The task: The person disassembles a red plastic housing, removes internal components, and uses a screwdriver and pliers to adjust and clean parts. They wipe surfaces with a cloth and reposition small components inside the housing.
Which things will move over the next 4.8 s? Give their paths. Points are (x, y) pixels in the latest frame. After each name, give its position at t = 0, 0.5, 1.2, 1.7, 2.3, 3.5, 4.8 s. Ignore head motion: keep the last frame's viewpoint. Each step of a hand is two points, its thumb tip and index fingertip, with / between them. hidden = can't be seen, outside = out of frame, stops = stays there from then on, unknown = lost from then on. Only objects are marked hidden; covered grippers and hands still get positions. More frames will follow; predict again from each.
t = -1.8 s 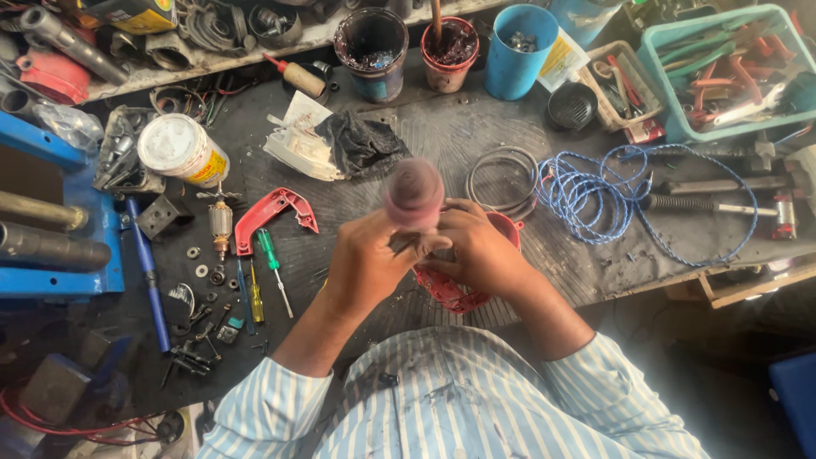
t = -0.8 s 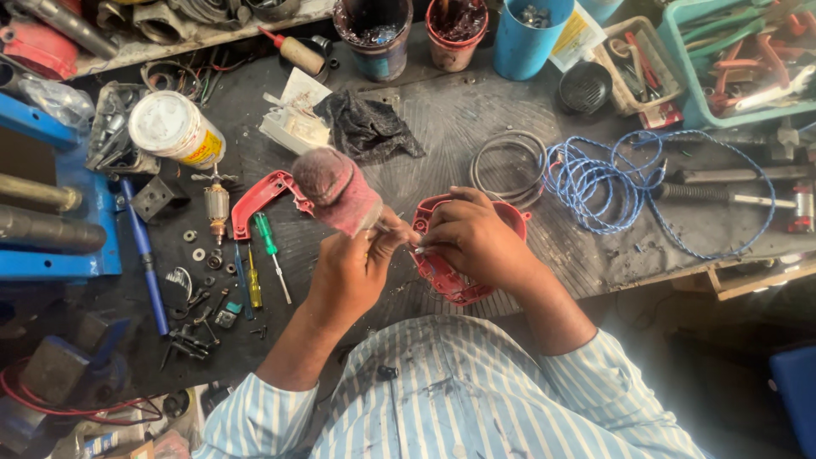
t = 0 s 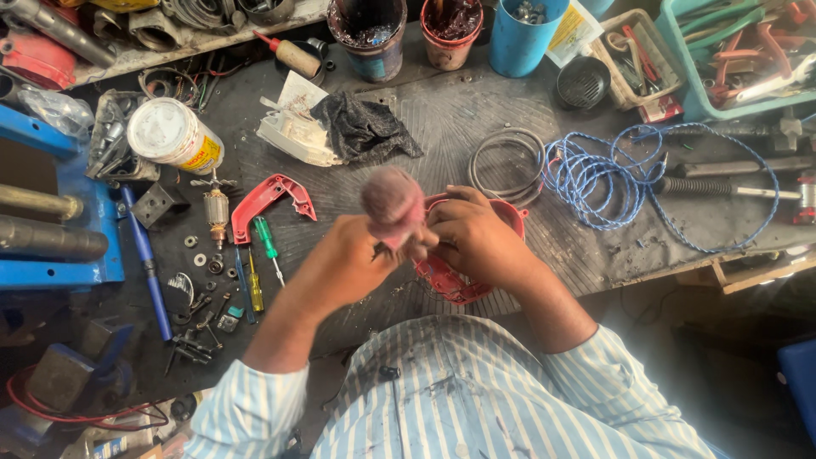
red-handled screwdriver: (395, 212) (364, 211) (401, 190) (399, 198) (370, 189) (356, 187) (388, 226)
red plastic housing: (467, 255) (475, 249) (478, 239) (467, 248) (461, 251) (461, 257) (462, 258)
left hand: (426, 271)/(429, 227) (335, 257)/(377, 256) (422, 216)/(404, 160) (431, 226)/(394, 156) (409, 264)/(393, 169) (408, 238)/(377, 132) (412, 233)/(396, 175)

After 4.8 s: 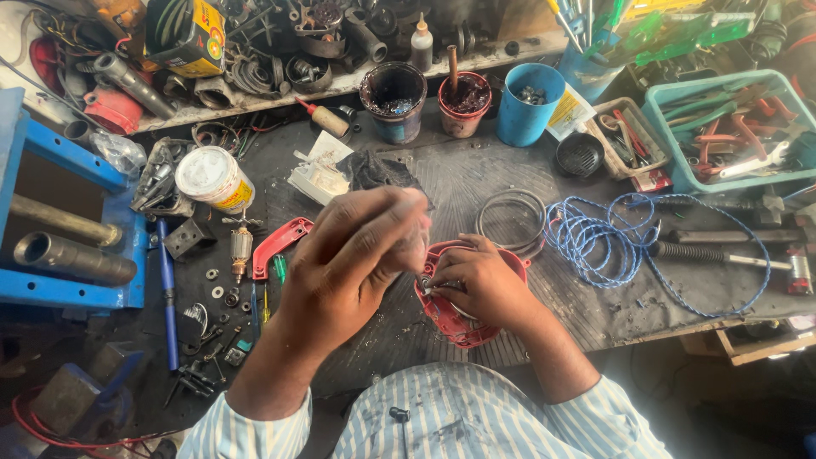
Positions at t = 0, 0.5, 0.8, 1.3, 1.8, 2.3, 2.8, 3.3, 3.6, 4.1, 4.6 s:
red-handled screwdriver: (411, 245) (407, 239) (414, 250) (408, 249) (399, 221) (399, 218) (389, 218) (387, 218) (402, 194) (377, 204) (372, 258)
red plastic housing: (468, 298) (468, 298) (467, 297) (469, 297) (466, 296) (467, 295) (466, 295) (467, 295) (468, 295) (467, 293) (474, 283)
small metal part: hidden hidden hidden hidden hidden hidden hidden hidden hidden (424, 293) (360, 329)
left hand: (428, 255)/(421, 203) (391, 239)/(410, 210) (401, 263)/(420, 219) (433, 287)/(413, 206) (431, 266)/(386, 176) (429, 276)/(428, 266) (432, 274)/(425, 266) (436, 287)/(431, 281) (428, 279)/(431, 275) (351, 263)/(350, 255) (347, 338)/(358, 319)
right hand: (439, 296)/(432, 288) (439, 295)/(435, 286) (438, 296)/(432, 287) (439, 299)/(433, 287) (437, 297)/(433, 289) (435, 298)/(435, 287) (438, 299)/(435, 286) (442, 301)/(431, 290) (441, 301)/(430, 290) (438, 296)/(431, 284) (378, 334)/(371, 320)

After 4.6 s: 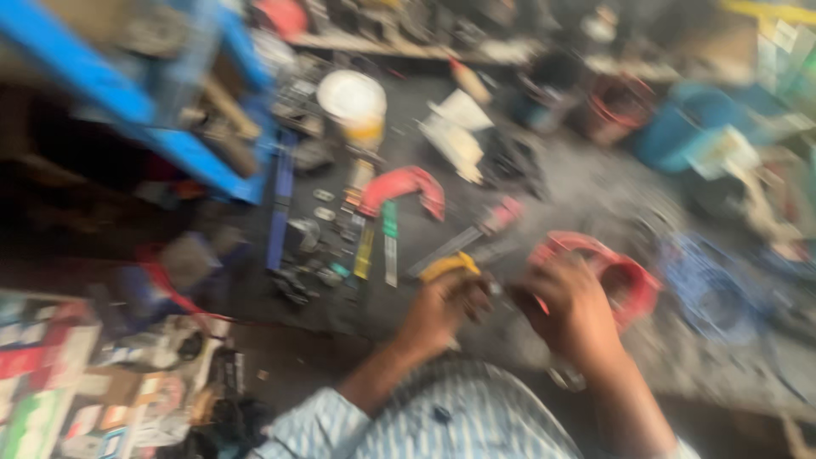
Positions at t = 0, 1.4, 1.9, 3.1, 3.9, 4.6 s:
small metal part: (495, 288) (332, 305) (336, 309) hidden hidden (561, 271)
left hand: (479, 293)/(489, 279) (335, 319)/(337, 309) (331, 319)/(335, 314) (415, 303)/(423, 290) (547, 283)/(558, 281) (557, 265)/(551, 255)
right hand: (515, 298)/(514, 284) (338, 310)/(333, 291) (337, 311)/(338, 304) (534, 335)/(547, 330) (555, 308)/(597, 233) (563, 305)/(603, 233)

